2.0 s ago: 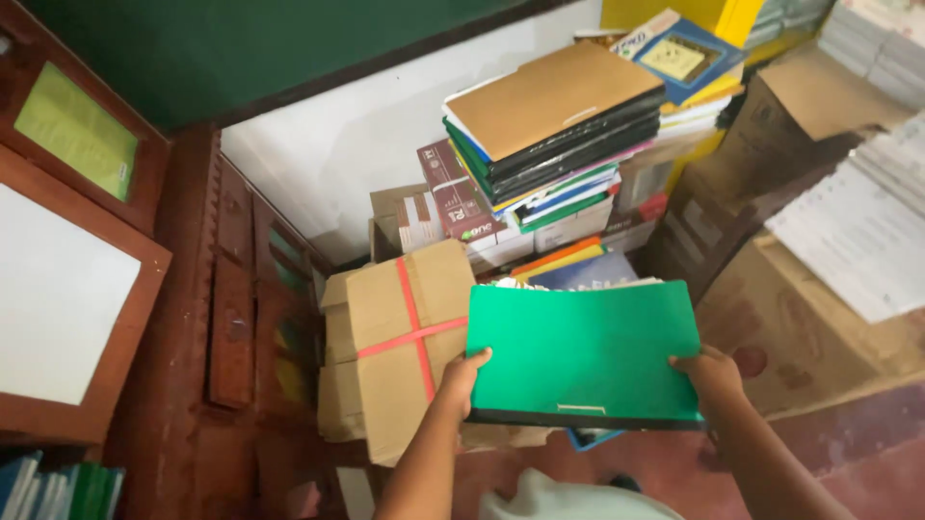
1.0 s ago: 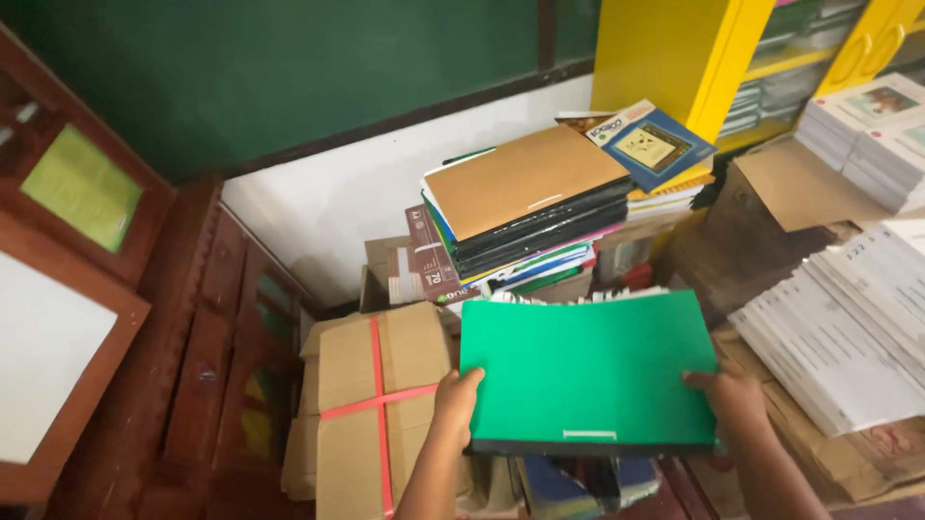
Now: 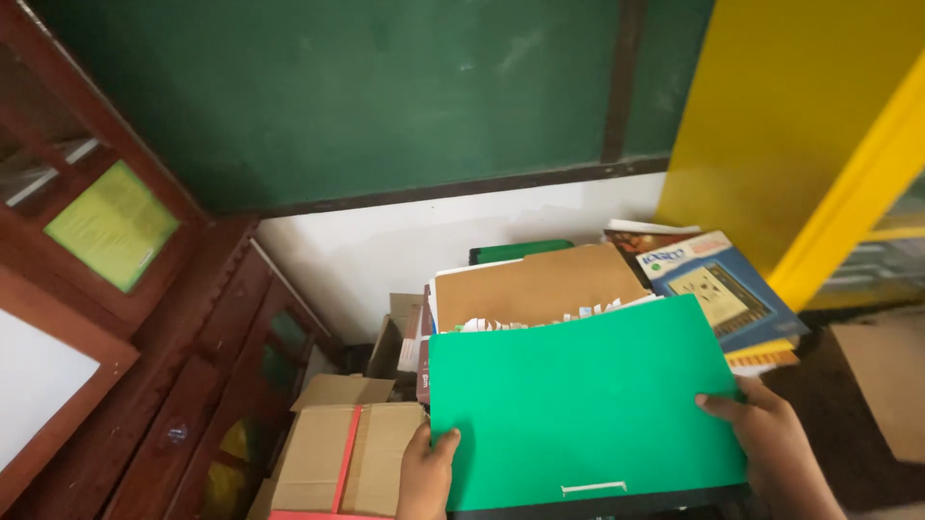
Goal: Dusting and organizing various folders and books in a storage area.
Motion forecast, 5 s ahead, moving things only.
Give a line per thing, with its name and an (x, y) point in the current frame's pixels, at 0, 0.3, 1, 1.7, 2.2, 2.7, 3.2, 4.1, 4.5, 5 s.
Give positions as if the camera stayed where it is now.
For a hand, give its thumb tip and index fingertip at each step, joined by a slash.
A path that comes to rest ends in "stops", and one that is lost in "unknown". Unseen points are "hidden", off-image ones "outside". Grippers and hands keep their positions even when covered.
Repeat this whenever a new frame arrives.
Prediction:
green folder with black spine: (584, 404) (567, 342) (541, 309) (562, 298) (562, 298) hidden hidden hidden hidden hidden
dark maroon dusting cloth: hidden hidden hidden outside outside outside outside (520, 481) (519, 476) outside
left hand: (452, 436)/(455, 423) (446, 379)/(447, 368) (445, 336)/(421, 305) (408, 434)/(407, 426) outside outside outside outside outside outside
right hand: (711, 403)/(712, 385) (682, 330)/(688, 316) (626, 301)/(641, 278) (725, 349)/(721, 342) (656, 487)/(641, 459) outside outside (502, 496)/(512, 462) (507, 504)/(507, 470) outside

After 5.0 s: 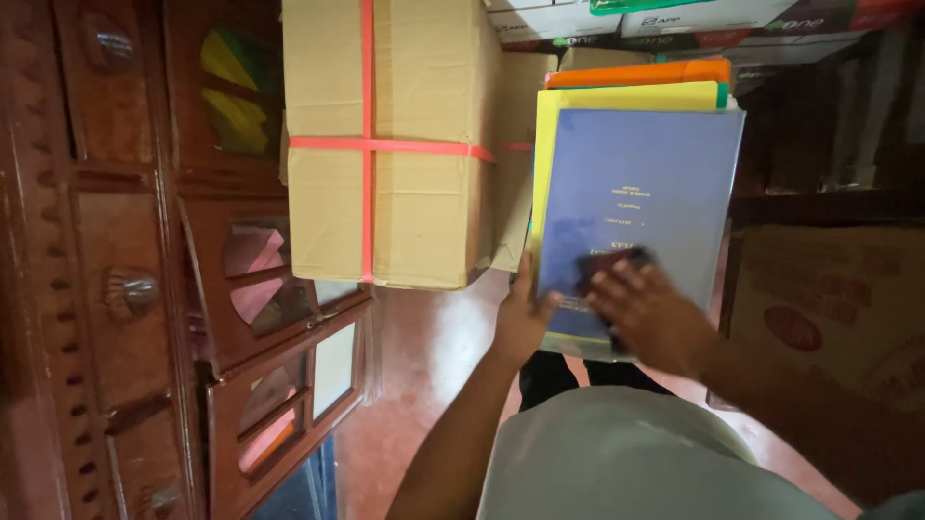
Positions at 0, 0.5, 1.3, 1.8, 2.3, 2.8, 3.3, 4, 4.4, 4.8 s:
blue book in clear plastic cover: (636, 228) (636, 228) (636, 228) (633, 241) (655, 255) (705, 254) (676, 228) (642, 249) (612, 258) (587, 273)
dark maroon dusting cloth: (617, 286) (564, 201) (714, 269) (728, 305) (763, 321) (842, 365) (761, 318) (714, 350) (661, 311) (623, 280)
left hand: (568, 295)/(526, 252) (565, 302)/(527, 267) (570, 298)/(537, 269) (580, 277)/(539, 271) (598, 276)/(573, 296) (616, 284)/(604, 289) (625, 235)/(596, 235) (672, 232)/(612, 210) (601, 269)/(550, 228) (597, 278)/(550, 227)
right hand: (615, 326)/(590, 293) (562, 239)/(539, 216) (699, 263)/(722, 224) (715, 282)/(737, 257) (728, 290)/(731, 283) (785, 334)/(770, 297) (705, 341)/(732, 283) (666, 323)/(662, 271) (642, 298)/(633, 248) (606, 192)/(587, 146)

